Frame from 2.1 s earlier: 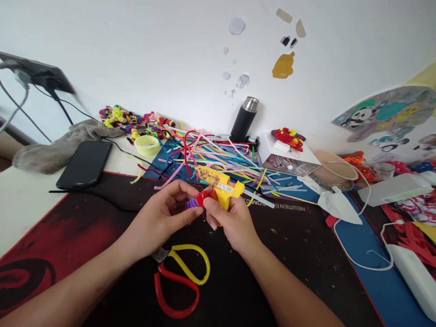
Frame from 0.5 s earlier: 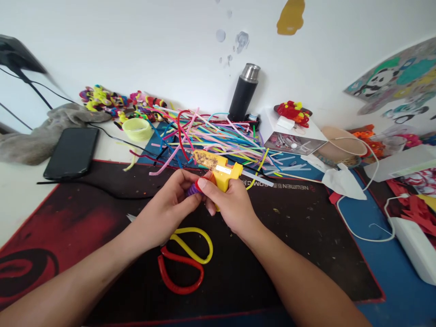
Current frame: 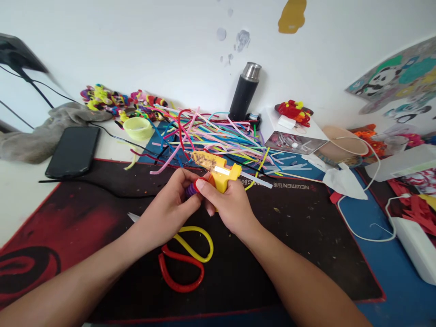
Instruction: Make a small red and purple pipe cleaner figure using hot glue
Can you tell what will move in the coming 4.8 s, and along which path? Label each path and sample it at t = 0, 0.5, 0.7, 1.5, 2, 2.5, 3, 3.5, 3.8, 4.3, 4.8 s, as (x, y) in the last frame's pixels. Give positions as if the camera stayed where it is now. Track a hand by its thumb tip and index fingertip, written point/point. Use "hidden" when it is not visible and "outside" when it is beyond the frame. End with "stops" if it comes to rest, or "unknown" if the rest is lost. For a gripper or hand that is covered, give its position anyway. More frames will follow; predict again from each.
left hand: (210, 191)/(202, 189) (209, 193)/(203, 189) (211, 191)/(205, 189) (208, 189)/(206, 189) (203, 187)/(204, 188) (197, 186)/(202, 187) (198, 186)/(200, 188) (210, 190)/(205, 189) (206, 191)/(206, 188) (212, 191)/(206, 187) (209, 187)/(206, 188)

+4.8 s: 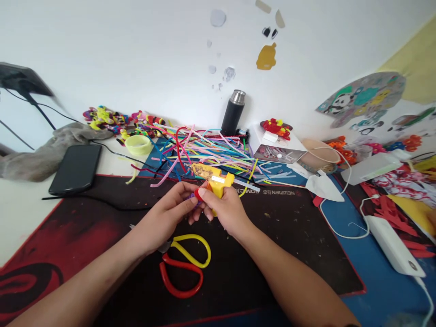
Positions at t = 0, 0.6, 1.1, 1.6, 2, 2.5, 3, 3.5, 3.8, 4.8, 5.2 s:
yellow hot glue gun: (216, 180) (218, 177) (216, 176) (216, 175) (216, 175) (218, 173) (219, 174) (218, 175) (219, 175) (223, 173) (218, 176)
left hand: (205, 194)/(203, 196) (205, 196)/(197, 193) (201, 195)/(190, 182) (200, 194)/(192, 186) (206, 204)/(194, 191) (206, 202)/(194, 194) (205, 203)/(195, 194) (208, 202)/(196, 196) (205, 201)/(197, 194) (207, 197)/(209, 203) (207, 196)/(205, 207)
right hand: (196, 188)/(201, 193) (198, 185)/(203, 189) (197, 191)/(198, 183) (201, 190)/(196, 180) (201, 187)/(198, 191) (207, 181)/(200, 186) (207, 181)/(200, 185) (204, 182)/(197, 186) (204, 182)/(198, 187) (206, 180)/(207, 191) (200, 185)/(203, 194)

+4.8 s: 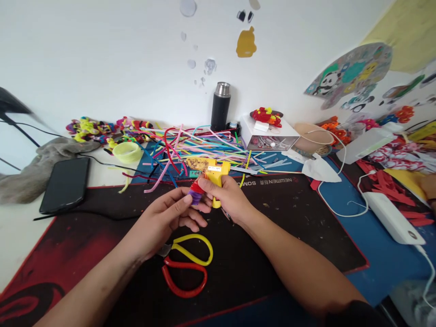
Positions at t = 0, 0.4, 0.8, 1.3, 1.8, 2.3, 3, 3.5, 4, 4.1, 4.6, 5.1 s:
left hand: (198, 196)/(203, 202) (199, 195)/(200, 206) (201, 198)/(190, 193) (196, 196)/(189, 196) (199, 197)/(189, 189) (197, 198)/(193, 192) (198, 196)/(192, 191) (198, 196)/(192, 190) (196, 196)/(192, 191) (196, 197)/(191, 190) stops
right hand: (196, 179)/(200, 189) (190, 185)/(197, 193) (196, 178)/(205, 198) (193, 182)/(197, 188) (192, 182)/(194, 186) (193, 184)/(192, 191) (192, 185)/(187, 186) (193, 184)/(186, 187) (191, 185)/(187, 187) (192, 185)/(187, 187) (192, 184)/(190, 187) (191, 186)/(192, 189)

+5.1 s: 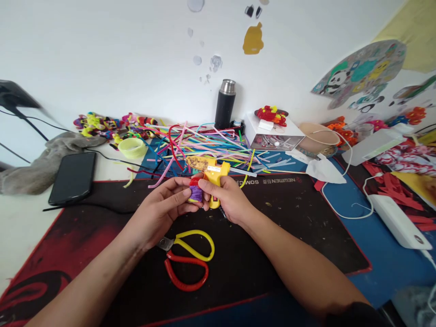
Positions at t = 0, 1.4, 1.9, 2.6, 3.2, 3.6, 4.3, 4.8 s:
left hand: (197, 190)/(195, 184) (194, 192)/(191, 180) (195, 189)/(202, 189) (204, 193)/(203, 192) (205, 195)/(205, 197) (202, 191)/(206, 195) (204, 191)/(206, 198) (201, 195)/(200, 199)
right hand: (195, 182)/(195, 186) (198, 176)/(206, 193) (195, 182)/(194, 186) (195, 178)/(203, 193) (193, 183)/(198, 189) (196, 177)/(203, 188) (197, 176)/(205, 190) (193, 179)/(203, 192)

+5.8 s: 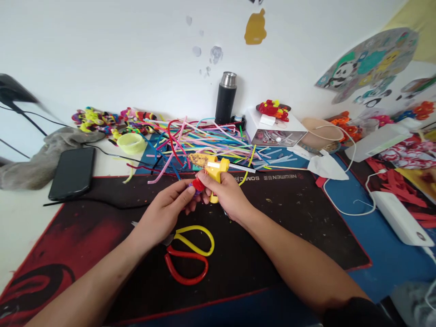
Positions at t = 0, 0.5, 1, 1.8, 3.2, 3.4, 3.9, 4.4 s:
left hand: (203, 186)/(204, 195) (205, 190)/(204, 197) (200, 186)/(204, 196) (204, 198)/(207, 191) (199, 192)/(200, 183) (198, 193)/(199, 183) (198, 193)/(201, 178) (197, 192)/(200, 180)

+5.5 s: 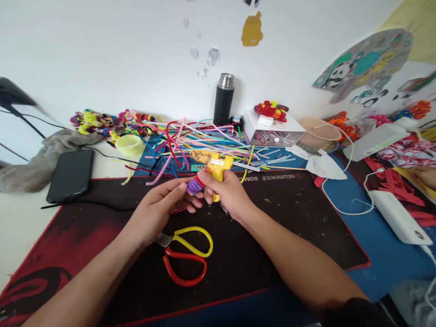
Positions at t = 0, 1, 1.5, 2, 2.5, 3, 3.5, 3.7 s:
left hand: (194, 184)/(202, 190) (196, 194)/(201, 183) (196, 194)/(202, 184) (195, 196)/(201, 184) (196, 196)/(201, 185) (198, 192)/(206, 187) (195, 186)/(205, 195) (195, 184)/(203, 199)
right hand: (195, 172)/(204, 183) (189, 177)/(197, 186) (188, 179)/(196, 185) (186, 181)/(195, 185) (187, 180)/(195, 185) (192, 174)/(198, 184) (191, 176)/(198, 184) (187, 181)/(194, 187)

